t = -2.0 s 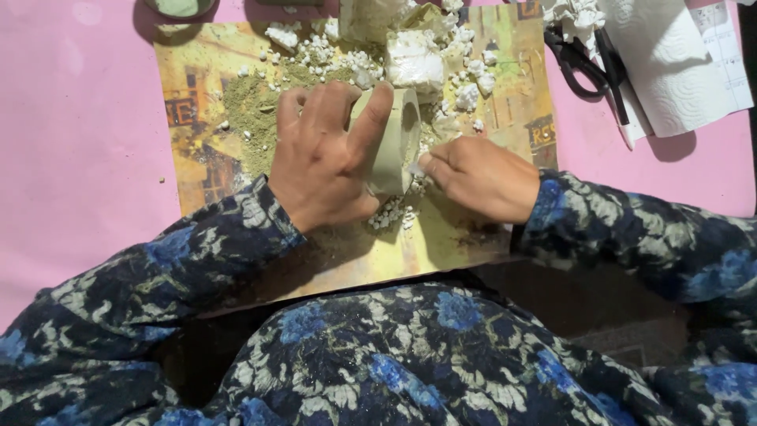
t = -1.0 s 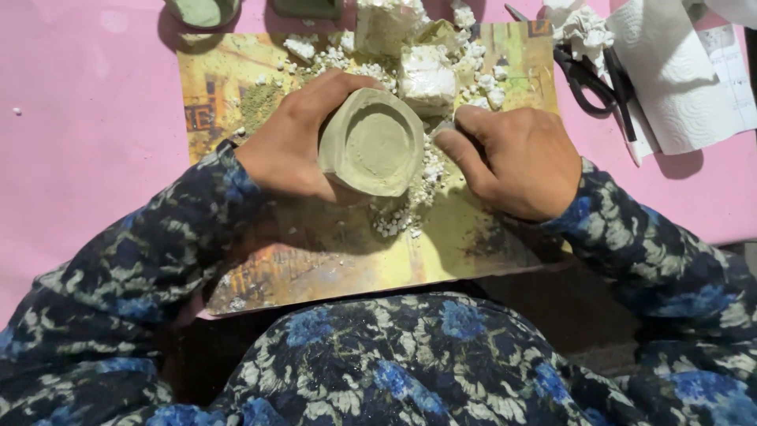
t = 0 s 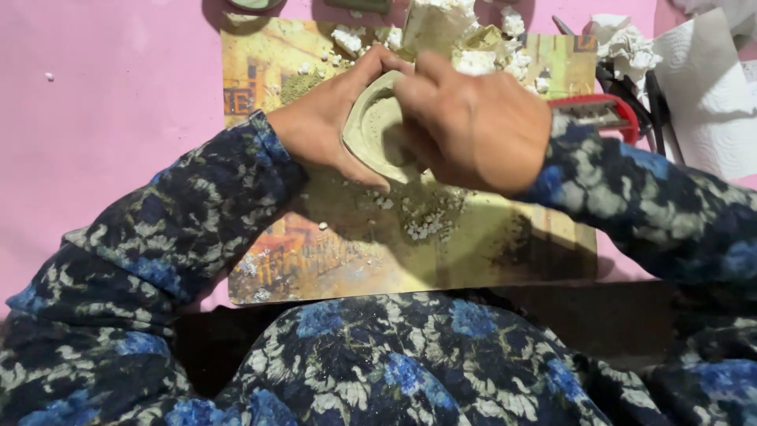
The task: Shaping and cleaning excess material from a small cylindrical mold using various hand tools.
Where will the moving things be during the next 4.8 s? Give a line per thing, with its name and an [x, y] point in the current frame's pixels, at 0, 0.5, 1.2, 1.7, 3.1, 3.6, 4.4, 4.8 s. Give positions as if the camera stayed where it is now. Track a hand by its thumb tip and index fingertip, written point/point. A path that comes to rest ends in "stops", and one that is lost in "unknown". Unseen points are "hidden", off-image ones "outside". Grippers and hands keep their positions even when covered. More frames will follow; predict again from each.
gray-green cylindrical cement mold: [381, 128] [379, 128] [380, 129] [382, 128] [408, 121] [419, 163] [426, 163] [426, 165]
red utility knife: [585, 116] [574, 112] [570, 109] [573, 107] [511, 136] [662, 148] [653, 172] [655, 173]
left hand: [381, 190]/[411, 77] [382, 185]/[407, 70] [380, 185]/[406, 68] [380, 186]/[407, 60] [407, 173]/[409, 69] [405, 222]/[445, 125] [414, 220]/[455, 125] [412, 220]/[456, 126]
right hand: [398, 137]/[421, 109] [392, 119]/[398, 68] [388, 97]/[391, 59] [390, 90]/[405, 64] [521, 144]/[536, 142] [480, 152]/[508, 150] [474, 160]/[496, 159] [475, 157]/[501, 160]

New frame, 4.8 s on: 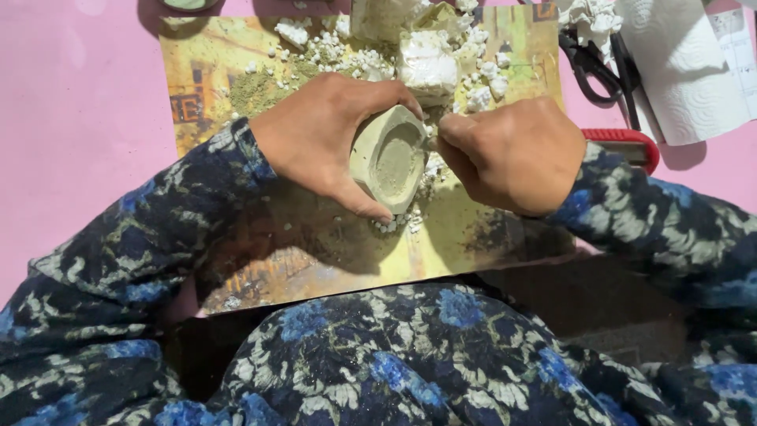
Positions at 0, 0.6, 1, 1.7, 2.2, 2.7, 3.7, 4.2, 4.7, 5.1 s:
gray-green cylindrical cement mold: [389, 159] [392, 159] [392, 159] [394, 161] [395, 161] [398, 155] [400, 152] stops
red utility knife: [612, 147] [610, 117] [609, 127] [606, 147] [602, 143] [600, 156] [578, 179] hidden hidden hidden
left hand: [381, 215]/[415, 116] [384, 213]/[413, 113] [385, 216]/[415, 120] [391, 212]/[416, 116] [390, 214]/[416, 116] [397, 211]/[415, 115] [404, 205]/[413, 112] [407, 206]/[414, 112] [409, 208]/[414, 112] [420, 205]/[413, 113]
right hand: [439, 146]/[464, 146] [437, 137]/[461, 132] [439, 143]/[468, 148] [442, 148]/[468, 146] [442, 138]/[467, 141] [440, 142]/[471, 148] [442, 145]/[462, 155] [441, 146]/[462, 159] [438, 170]/[460, 188] [440, 171]/[463, 190]

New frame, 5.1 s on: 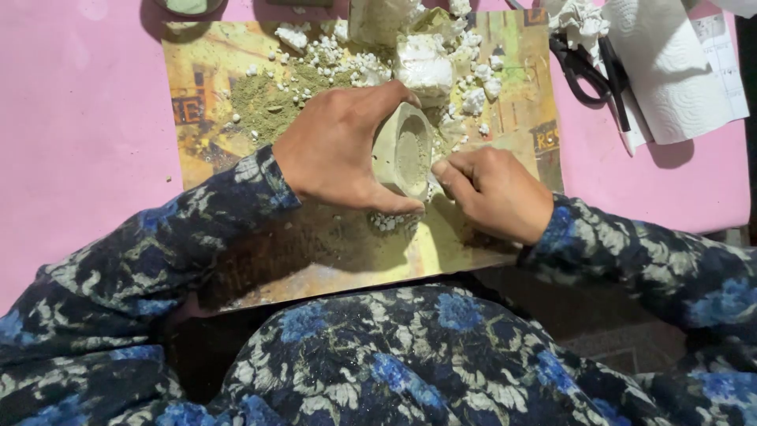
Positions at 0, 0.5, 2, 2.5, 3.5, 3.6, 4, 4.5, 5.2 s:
gray-green cylindrical cement mold: [401, 150] [402, 149] [407, 146] [365, 153] [352, 140] [352, 140] [327, 135] [378, 92] [351, 145]
red utility knife: hidden hidden [517, 290] [453, 164] [475, 160] [474, 162] [473, 159] [485, 158] [466, 164]
left hand: [418, 203]/[410, 110] [421, 201]/[413, 108] [425, 198]/[408, 105] [353, 211]/[385, 105] [357, 165]/[344, 82] [367, 180]/[339, 83] [370, 191]/[281, 105] [351, 118]/[415, 91] [292, 182]/[387, 103]
right hand: [438, 168]/[461, 187] [440, 170]/[462, 192] [435, 181]/[449, 216] [460, 162]/[475, 182] [482, 155]/[497, 193] [480, 156]/[495, 192] [480, 154]/[494, 190] [493, 154]/[508, 192] [474, 158]/[490, 187]

